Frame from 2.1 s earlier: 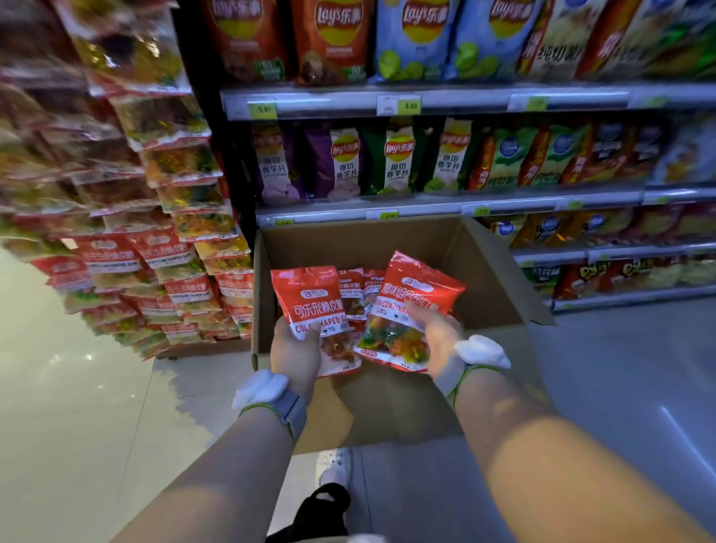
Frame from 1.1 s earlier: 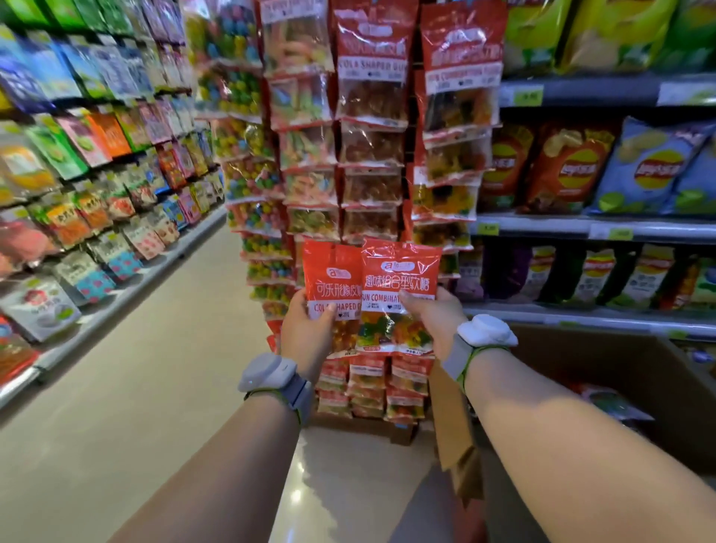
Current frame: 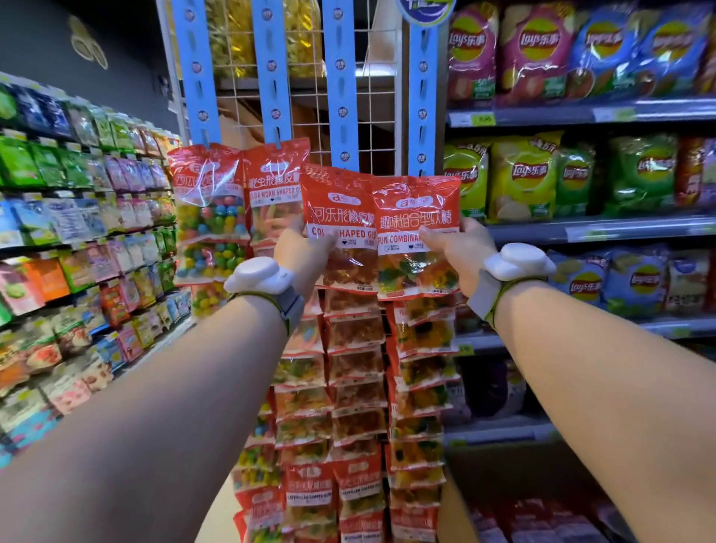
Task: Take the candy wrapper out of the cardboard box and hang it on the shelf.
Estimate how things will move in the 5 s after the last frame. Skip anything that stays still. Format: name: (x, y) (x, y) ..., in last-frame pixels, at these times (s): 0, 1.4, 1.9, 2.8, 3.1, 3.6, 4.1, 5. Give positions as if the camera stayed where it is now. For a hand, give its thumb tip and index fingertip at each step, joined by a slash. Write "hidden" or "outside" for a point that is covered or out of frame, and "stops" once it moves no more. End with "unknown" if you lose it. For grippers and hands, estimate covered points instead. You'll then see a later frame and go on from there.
red bag of cola gummies: (341, 227) (344, 171) (345, 177) (353, 164) (350, 162) (351, 172) (350, 192) (354, 194)
red bag of mixed gummies: (417, 237) (423, 176) (427, 167) (424, 192) stops
left hand: (335, 230)/(328, 218) (334, 168)/(329, 167) (335, 172)/(330, 172) (340, 159)/(339, 163) (337, 149)/(335, 159) (338, 159)/(336, 173) (345, 192)/(333, 188) (496, 308)/(455, 269)
right hand: (418, 227)/(429, 223) (431, 157)/(440, 154) (434, 149)/(440, 145) (430, 173)/(442, 163) (429, 173)/(444, 163) (429, 175)/(447, 163) (426, 181)/(453, 172) (524, 312)/(561, 292)

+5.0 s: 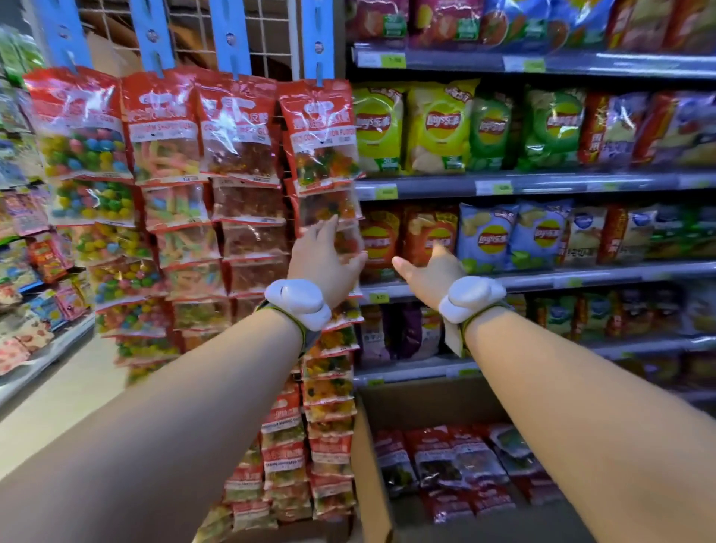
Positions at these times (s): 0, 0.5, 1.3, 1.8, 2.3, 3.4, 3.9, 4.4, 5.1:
red bag of watermelon gumballs: (512, 446) (512, 446) (512, 446) (512, 446) (505, 443) (474, 502) (467, 506) (475, 501) (490, 447)
red bag of gummy worms: (475, 453) (475, 453) (475, 453) (475, 453) (475, 453) (475, 453) (472, 448) (521, 494) (557, 434)
left hand: (364, 249)/(333, 212) (522, 323)/(482, 287) (538, 382)/(506, 372) (530, 440)/(515, 451) (527, 454)/(503, 476) (488, 468)/(464, 491) (475, 481)/(456, 489) (476, 476)/(469, 478) (510, 433)/(492, 430)
right hand: (395, 254)/(438, 238) (537, 332)/(561, 314) (566, 398)/(579, 404) (544, 436)/(546, 442) (521, 442)/(529, 454) (498, 465)/(506, 472) (476, 446)/(484, 457) (512, 485)/(527, 502) (554, 431)/(553, 435)

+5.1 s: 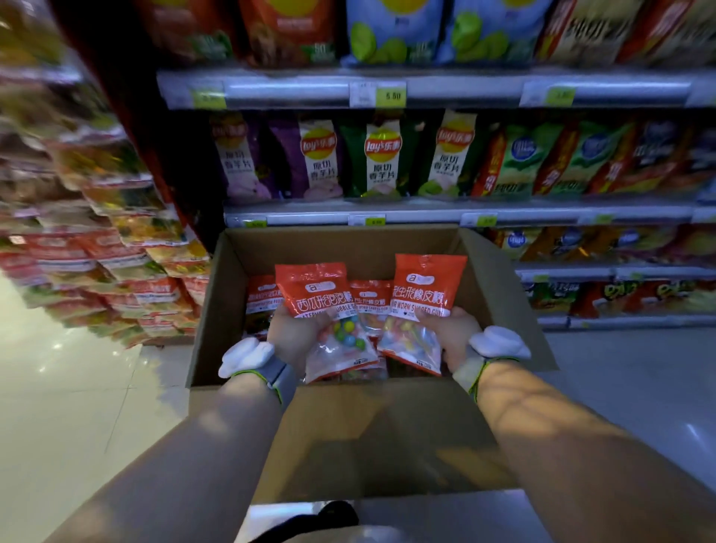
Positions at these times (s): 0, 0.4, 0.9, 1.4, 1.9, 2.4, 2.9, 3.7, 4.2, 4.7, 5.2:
red bag of watermelon gumballs: (327, 319) (302, 394) (39, 397) outside hidden hidden hidden hidden hidden hidden hidden
red bag of gummy worms: (421, 312) (417, 358) (220, 334) outside hidden hidden hidden hidden hidden hidden hidden
left hand: (337, 313)/(320, 305) (311, 403)/(276, 387) (5, 437)/outside unknown
right hand: (410, 312)/(417, 313) (404, 376)/(406, 361) (193, 380)/(227, 335) outside unknown

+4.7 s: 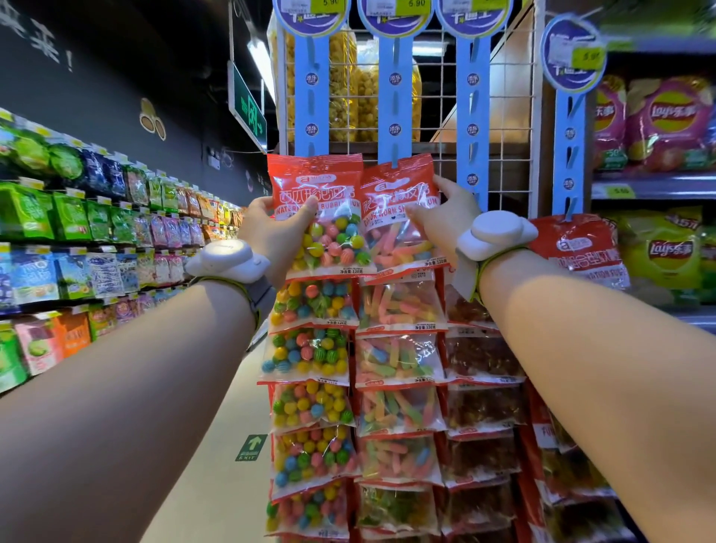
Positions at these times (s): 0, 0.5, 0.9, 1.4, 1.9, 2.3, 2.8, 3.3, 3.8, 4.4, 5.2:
red bag of watermelon gumballs: (321, 216) (317, 174) (316, 185) (317, 206) (313, 216) stops
left hand: (317, 192)/(278, 196) (314, 140)/(275, 145) (314, 157)/(296, 172) (318, 178)/(293, 186) (304, 229)/(273, 195) (413, 288)/(380, 241) outside outside outside outside outside
right hand: (408, 206)/(426, 177) (419, 216)/(435, 173) (417, 220)/(429, 176) (414, 217)/(430, 176) (423, 251)/(433, 240) (560, 334)/(568, 299) outside outside outside outside outside

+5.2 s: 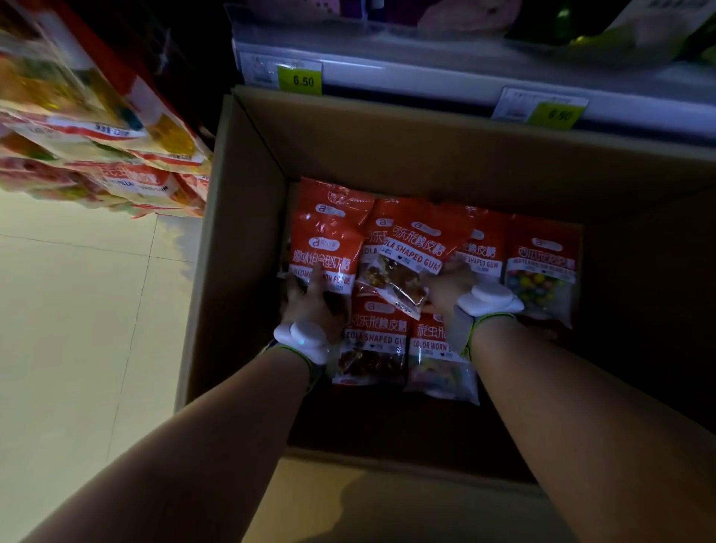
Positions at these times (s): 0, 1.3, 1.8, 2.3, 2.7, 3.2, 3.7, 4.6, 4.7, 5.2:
red bag of cola gummies: (409, 255) (320, 234) (320, 237) (316, 255) (279, 275) outside hidden hidden hidden hidden
red bag of mixed gummies: (322, 266) (316, 316) (310, 311) (341, 317) (386, 327) outside hidden hidden hidden hidden
left hand: (346, 295)/(314, 258) (311, 255)/(289, 232) (304, 259)/(282, 233) (301, 280)/(279, 244) (264, 304)/(242, 254) outside unknown
right hand: (416, 277)/(426, 277) (317, 334)/(342, 325) (307, 322)/(327, 308) unknown

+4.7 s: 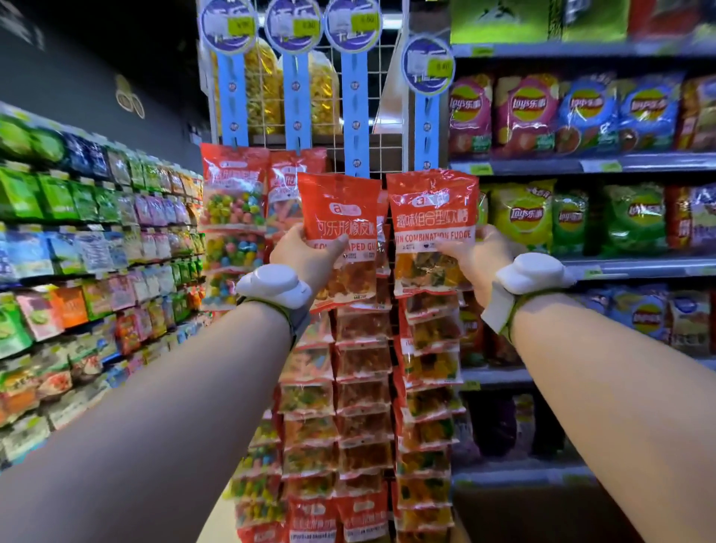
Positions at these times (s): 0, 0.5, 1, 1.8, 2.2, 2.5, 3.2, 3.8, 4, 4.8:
red bag of cola gummies: (342, 238) (355, 178) (353, 177) (358, 174) (363, 169) (363, 180) (355, 191) (355, 191) (355, 191) hidden
red bag of mixed gummies: (433, 232) (429, 172) (428, 174) (426, 195) (425, 195) (426, 194) (423, 201) (423, 201) (423, 201) hidden
left hand: (349, 229)/(327, 228) (358, 166)/(319, 165) (360, 161)/(327, 167) (355, 159)/(323, 152) (358, 150)/(328, 148) (360, 162)/(328, 159) (370, 240)/(351, 199) (481, 376)/(467, 325) (567, 450)/(536, 389) outside/(625, 520)
right hand: (434, 232)/(449, 226) (433, 174)/(457, 148) (436, 170)/(459, 145) (432, 189)/(455, 166) (432, 188)/(455, 165) (433, 187)/(457, 164) (430, 235)/(454, 208) (523, 400)/(553, 364) (627, 468)/(653, 427) outside

